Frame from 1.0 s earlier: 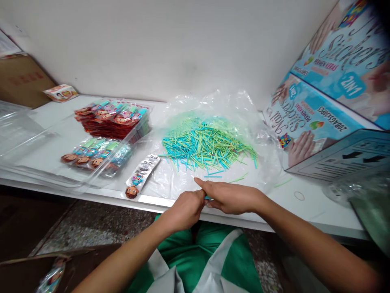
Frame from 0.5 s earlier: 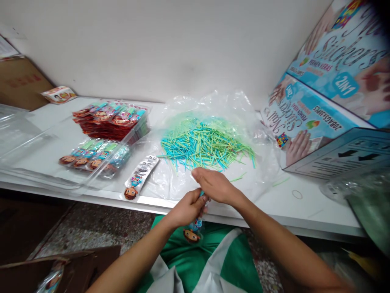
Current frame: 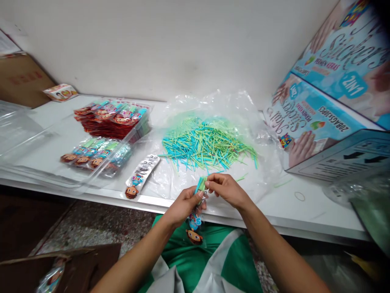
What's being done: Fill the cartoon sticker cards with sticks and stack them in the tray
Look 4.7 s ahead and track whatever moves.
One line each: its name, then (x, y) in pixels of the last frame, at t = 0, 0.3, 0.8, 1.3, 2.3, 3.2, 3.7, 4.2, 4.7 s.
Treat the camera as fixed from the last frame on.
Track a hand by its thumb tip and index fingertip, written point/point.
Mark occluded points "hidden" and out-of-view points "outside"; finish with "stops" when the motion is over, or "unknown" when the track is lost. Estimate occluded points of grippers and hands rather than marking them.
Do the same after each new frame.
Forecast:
cartoon sticker card packet: (196, 218) (197, 218) (198, 219) (197, 222) (198, 225) (193, 192) (180, 178) (88, 148) (86, 142)
bunch of blue and green sticks: (200, 186) (200, 187) (202, 187) (203, 191) (204, 197) (193, 186) (180, 174) (91, 139) hidden
left hand: (204, 192)/(207, 197) (204, 191)/(208, 197) (204, 191)/(208, 198) (206, 194)/(210, 200) (207, 196)/(210, 204) (200, 197)/(198, 175) (178, 179)/(182, 177) (95, 140)/(89, 133) (120, 139)/(123, 137)
right hand: (207, 184)/(206, 187) (207, 186)/(205, 182) (209, 187)/(208, 184) (207, 185)/(206, 186) (210, 189)/(205, 186) (208, 184)/(208, 163) (198, 169)/(198, 148) (210, 168)/(211, 157) (218, 177)/(215, 172)

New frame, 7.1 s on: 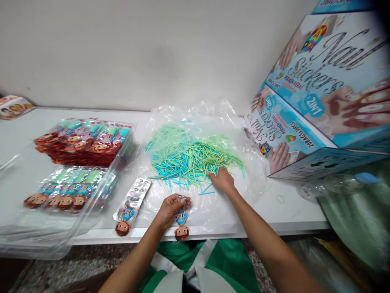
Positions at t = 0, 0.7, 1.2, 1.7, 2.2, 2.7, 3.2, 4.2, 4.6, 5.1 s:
bunch of green and blue sticks: hidden hidden hidden hidden (221, 163) (230, 160) (227, 174) (228, 178) (225, 176) (197, 191)
left hand: (185, 201)/(185, 200) (184, 201)/(185, 200) (183, 201)/(185, 200) (183, 201)/(185, 200) (183, 201)/(184, 201) (183, 201)/(184, 200) (183, 201)/(184, 201) (183, 200)/(184, 200) (186, 196)/(186, 194) (195, 202)/(191, 197)
right hand: (210, 172)/(218, 172) (220, 164)/(221, 167) (209, 165)/(213, 166) (212, 161)/(214, 166) (219, 167)/(219, 165) (225, 164)/(225, 167) (224, 174)/(222, 173) (225, 178)/(223, 178) (222, 176)/(219, 175) (199, 200)/(193, 188)

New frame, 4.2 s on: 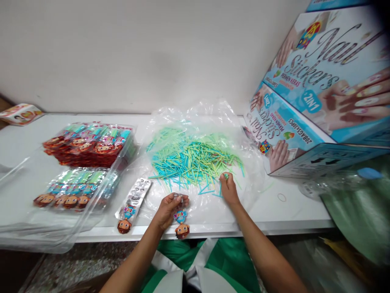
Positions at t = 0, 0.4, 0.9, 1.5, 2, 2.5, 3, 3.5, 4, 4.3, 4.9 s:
cartoon sticker card packet: (181, 216) (184, 213) (181, 208) (189, 210) (186, 227) (186, 226) (186, 227) (186, 228) (186, 227) (186, 228) (186, 231)
bunch of green and blue sticks: (226, 177) (223, 174) (194, 189) (196, 200) (190, 190) (187, 194) (186, 194) (187, 195) (188, 196) (189, 200) (188, 204)
left hand: (181, 199)/(182, 199) (183, 194)/(184, 193) (191, 199)/(188, 195) (198, 208)/(198, 204) (194, 199)/(196, 203) (190, 199)/(193, 203) (190, 199)/(193, 203) (190, 199)/(196, 198) (190, 200)/(195, 200) (190, 202)/(195, 203) (190, 204)/(196, 204)
right hand: (223, 176)/(222, 176) (219, 174)/(217, 174) (196, 198)/(191, 186) (197, 208)/(184, 188) (188, 180)/(184, 183) (194, 193)/(195, 196) (190, 192)/(189, 191) (191, 191)/(188, 188) (194, 191)/(194, 194) (190, 191)/(189, 192) (189, 193)/(189, 194)

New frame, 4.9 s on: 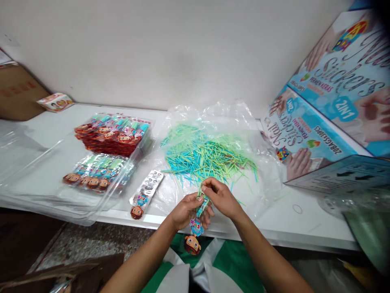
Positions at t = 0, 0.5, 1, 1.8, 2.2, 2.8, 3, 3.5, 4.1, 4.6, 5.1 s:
cartoon sticker card packet: (196, 225) (193, 204) (193, 194) (84, 164) (86, 169) (86, 169) (86, 169) hidden hidden hidden hidden
cartoon sticker card packet: (146, 194) (146, 194) (146, 194) (146, 194) (146, 194) (147, 194) (145, 195) (161, 190) (193, 209) (188, 207) (188, 207)
bunch of green and blue sticks: (202, 199) (194, 186) (192, 191) (86, 155) hidden hidden hidden hidden hidden hidden hidden
left hand: (203, 199)/(209, 200) (197, 191)/(199, 189) (195, 199)/(196, 193) (92, 154)/(82, 154) unknown
right hand: (204, 188)/(203, 189) (204, 190)/(203, 192) (206, 188)/(204, 190) (211, 191)/(210, 188) (208, 191)/(207, 189) (214, 198)/(212, 197) (216, 199)/(213, 198) (196, 202)/(196, 191) (206, 205)/(205, 210) (232, 161)/(231, 154) (229, 177)/(231, 173)

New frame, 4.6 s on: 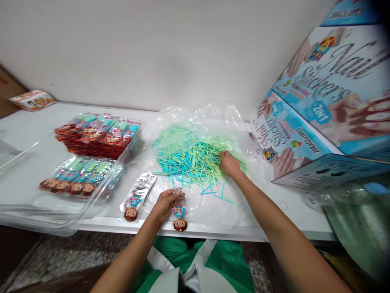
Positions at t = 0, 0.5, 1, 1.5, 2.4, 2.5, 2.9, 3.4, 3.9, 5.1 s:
cartoon sticker card packet: (179, 209) (179, 209) (179, 210) (179, 210) (178, 210) (178, 210) (182, 208) (190, 206) (183, 205) (182, 208)
bunch of mostly green sticks: hidden hidden hidden hidden (222, 172) (221, 174) (211, 190) (201, 190) (202, 188) (202, 198)
left hand: (180, 193)/(181, 194) (180, 193)/(182, 194) (180, 193)/(182, 194) (180, 193)/(182, 194) (179, 193)/(181, 195) (179, 193)/(182, 194) (190, 195)/(194, 194) (197, 191)/(198, 192) (184, 187)/(186, 188) (182, 190)/(183, 190)
right hand: (222, 161)/(221, 155) (220, 178)/(222, 173) (218, 176)/(223, 172) (227, 164)/(230, 164) (219, 172)/(222, 175) (219, 171)/(222, 177) (211, 186)/(208, 191) (199, 191)/(201, 193) (199, 189)/(200, 192) (199, 200)/(197, 197)

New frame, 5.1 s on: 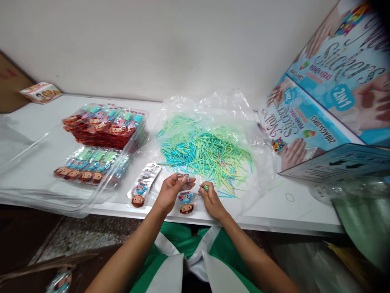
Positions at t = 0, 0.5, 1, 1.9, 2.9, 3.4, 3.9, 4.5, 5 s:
cartoon sticker card packet: (186, 196) (184, 202) (189, 191) (192, 197) (196, 213) (195, 211) (196, 211) (197, 212) (199, 214)
bunch of mostly green sticks: (206, 188) (206, 184) (200, 187) (202, 193) (202, 189) (198, 189) (199, 190) (201, 192) (202, 195)
left hand: (186, 179)/(187, 180) (193, 188)/(189, 188) (195, 191)/(193, 193) (197, 197)/(196, 198) (204, 192)/(203, 197) (202, 191)/(201, 194) (202, 192)/(201, 195) (203, 193)/(202, 196) (205, 194)/(205, 197)
right hand: (203, 190)/(202, 187) (204, 189)/(201, 188) (201, 194)/(194, 184) (205, 201)/(194, 194) (201, 171)/(196, 174) (205, 185)/(204, 186) stops

